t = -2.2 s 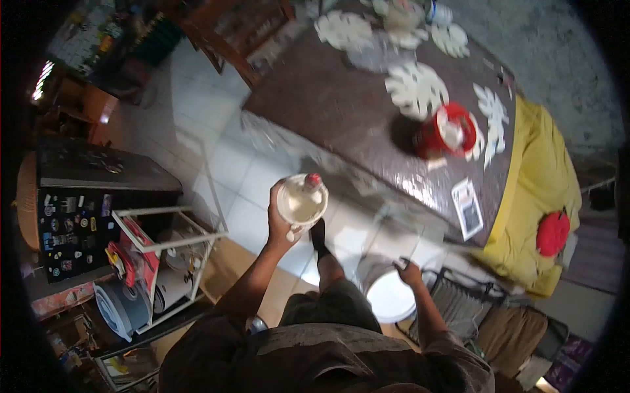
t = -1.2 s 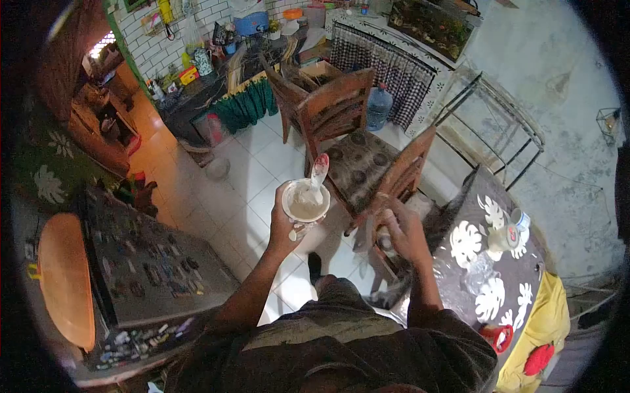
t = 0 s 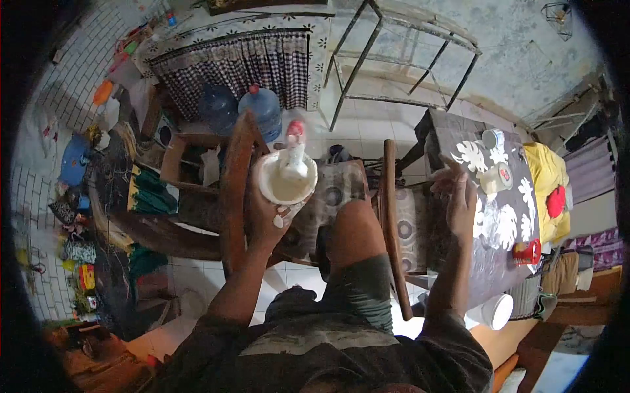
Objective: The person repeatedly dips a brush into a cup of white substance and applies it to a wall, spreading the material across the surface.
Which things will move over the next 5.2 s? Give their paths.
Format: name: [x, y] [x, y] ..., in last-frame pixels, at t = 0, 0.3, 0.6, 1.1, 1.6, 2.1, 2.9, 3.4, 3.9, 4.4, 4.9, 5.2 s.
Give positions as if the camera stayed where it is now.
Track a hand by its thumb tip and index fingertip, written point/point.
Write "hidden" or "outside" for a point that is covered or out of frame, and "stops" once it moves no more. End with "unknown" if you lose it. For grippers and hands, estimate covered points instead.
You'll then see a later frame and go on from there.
white plastic paint cup: [287, 180] [307, 85] [321, 18] outside outside outside outside outside outside outside [461, 5] [475, 12]
paintbrush with red-tipped handle: [294, 152] [309, 72] [327, 9] outside outside outside outside outside outside outside outside [472, 6]
left hand: [309, 195]/[274, 159] [330, 111]/[294, 63] [341, 28]/[301, 6] outside outside outside outside outside outside outside [470, 6]/[452, 1] [472, 5]/[471, 10]
right hand: [462, 167]/[442, 157] [434, 52]/[422, 59] outside/[438, 5] outside outside outside [445, 17]/[451, 19] [477, 22]/[477, 25] [485, 8]/[484, 9] [470, 1]/outside [495, 15]/[491, 14] [495, 14]/[490, 11]

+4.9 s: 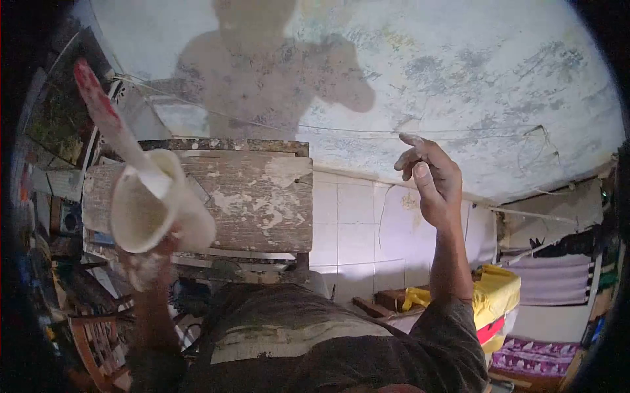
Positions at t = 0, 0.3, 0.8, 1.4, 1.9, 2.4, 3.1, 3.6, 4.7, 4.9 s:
white plastic paint cup: [157, 206] [231, 213] [295, 223] [414, 181] [442, 152] [448, 128] [437, 112] [444, 111] [441, 130] [443, 127]
paintbrush with red-tipped handle: [133, 152] [239, 163] [333, 186] [455, 158] [481, 140] [493, 124] [482, 111] [482, 119] [476, 132] [476, 131]
left hand: [151, 245]/[134, 195] [187, 206]/[231, 186] [315, 249]/[269, 190] [428, 191]/[396, 162] [452, 169]/[433, 136] [456, 148]/[443, 112] [444, 128]/[434, 99] [450, 129]/[443, 100] [450, 144]/[435, 118] [451, 140]/[440, 114]
right hand: [414, 162]/[406, 138] [413, 162]/[403, 130] [353, 225]/[335, 156] [462, 173]/[452, 152] [484, 138]/[484, 135] [506, 119]/[506, 116] [500, 114]/[498, 112] [496, 122]/[490, 121] [489, 134]/[482, 133] [492, 134]/[484, 132]

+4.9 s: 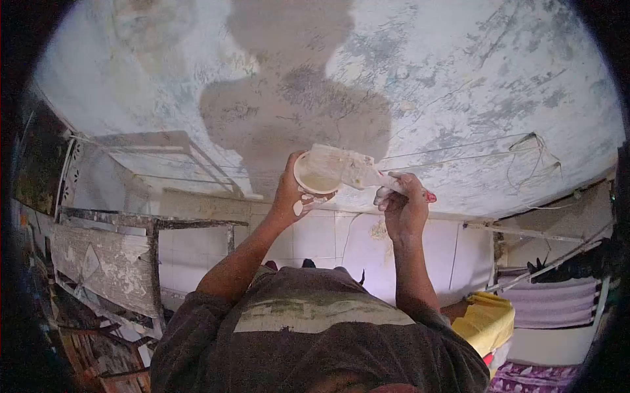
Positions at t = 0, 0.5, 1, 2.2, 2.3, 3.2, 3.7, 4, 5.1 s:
white plastic paint cup: [317, 175] [334, 122] [295, 156] [272, 173] [272, 172] [264, 176] [265, 175] [263, 177] [266, 182]
paintbrush with red-tipped handle: [372, 176] [439, 83] [354, 142] [434, 92] [460, 73] [456, 78] [354, 159] [406, 102] [351, 144]
left hand: [332, 195]/[313, 154] [351, 137]/[327, 107] [308, 169]/[288, 142] [285, 185]/[263, 159] [287, 185]/[263, 158] [283, 187]/[254, 160] [280, 188]/[255, 158] [278, 191]/[252, 160] [281, 192]/[260, 163]
right hand: [407, 177]/[391, 176] [461, 103]/[455, 95] [352, 166]/[354, 149] [436, 115]/[435, 91] [466, 88]/[468, 72] [460, 89]/[463, 76] [354, 181]/[351, 161] [408, 126]/[402, 107] [342, 152]/[344, 155]

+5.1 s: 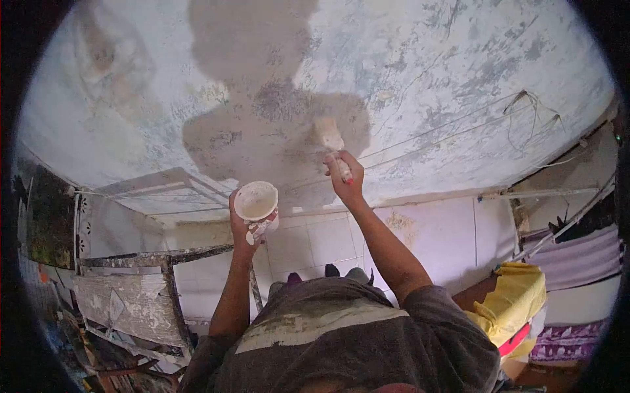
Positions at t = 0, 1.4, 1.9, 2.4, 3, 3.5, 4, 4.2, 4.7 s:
white plastic paint cup: [257, 203] [267, 196] [268, 195] [261, 204] [257, 203] [238, 209] [233, 206] [229, 207] [231, 211]
paintbrush with red-tipped handle: [335, 147] [423, 95] [393, 114] [372, 108] [398, 39] [323, 164] [324, 41] [310, 131] [307, 73]
left hand: [273, 211]/[248, 187] [283, 207]/[253, 180] [286, 206]/[254, 178] [283, 213]/[246, 186] [278, 216]/[241, 186] [258, 219]/[226, 192] [252, 216]/[219, 189] [247, 219]/[214, 191] [240, 218]/[217, 192]
right hand: [327, 158]/[330, 160] [421, 107]/[415, 109] [394, 110]/[386, 120] [370, 123]/[364, 126] [380, 17]/[365, 30] [317, 166]/[318, 172] [323, 57]/[319, 64] [308, 144]/[309, 149] [317, 50]/[309, 62]

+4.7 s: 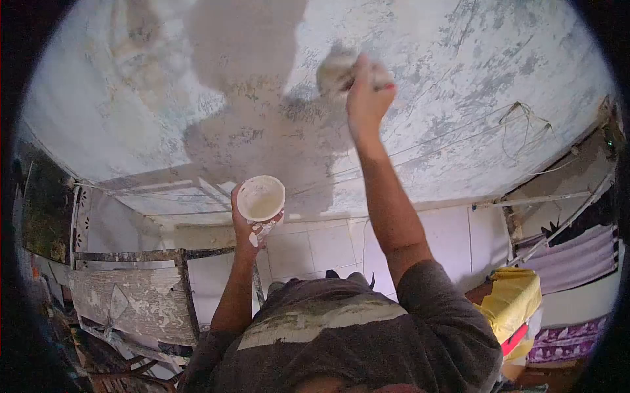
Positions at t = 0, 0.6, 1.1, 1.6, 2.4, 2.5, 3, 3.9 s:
white plastic paint cup: [261, 200] [248, 206] [252, 206] [245, 213] [238, 219] [239, 218] [237, 220] [249, 213]
paintbrush with red-tipped handle: [352, 77] [323, 157] [349, 18] [313, 147] [305, 148] [313, 157] [314, 50] [380, 20]
left hand: [272, 207]/[246, 183] [260, 212]/[236, 190] [267, 216]/[240, 190] [254, 219]/[234, 196] [234, 218]/[228, 203] [232, 217]/[228, 202] [243, 226]/[225, 206] [250, 215]/[237, 194]
right hand: [364, 58]/[354, 68] [321, 157]/[319, 163] [344, 19]/[333, 32] [313, 142]/[311, 150] [304, 150]/[305, 154] [309, 149]/[310, 155] [318, 59]/[314, 64] [390, 26]/[377, 37]

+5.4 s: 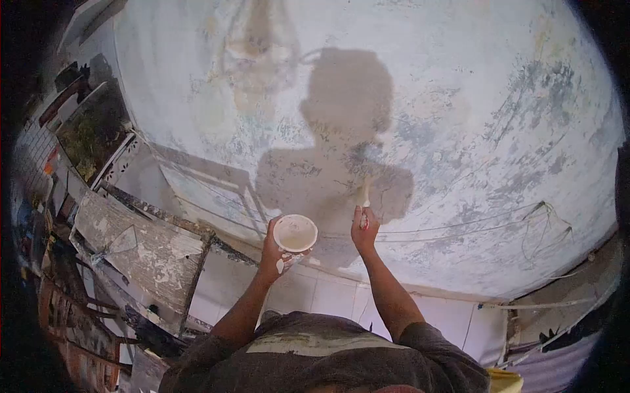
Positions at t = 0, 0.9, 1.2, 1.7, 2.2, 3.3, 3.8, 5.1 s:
white plastic paint cup: [295, 235] [302, 237] [303, 241] [314, 241] [318, 236] [324, 233] [339, 211] [302, 220]
paintbrush with red-tipped handle: [366, 199] [317, 228] [308, 237] [328, 228] [360, 223] [421, 186] [384, 177] [350, 210]
left hand: [301, 241]/[289, 218] [313, 256]/[292, 220] [315, 260]/[297, 222] [323, 259]/[304, 223] [324, 247]/[314, 221] [335, 248]/[321, 218] [335, 208]/[333, 199] [305, 225]/[294, 206]
right hand: [359, 206]/[359, 213] [318, 234]/[323, 229] [304, 242]/[307, 237] [323, 223]/[330, 230] [377, 215]/[374, 214] [449, 198]/[440, 191] [379, 196]/[386, 187] [343, 221]/[349, 210]

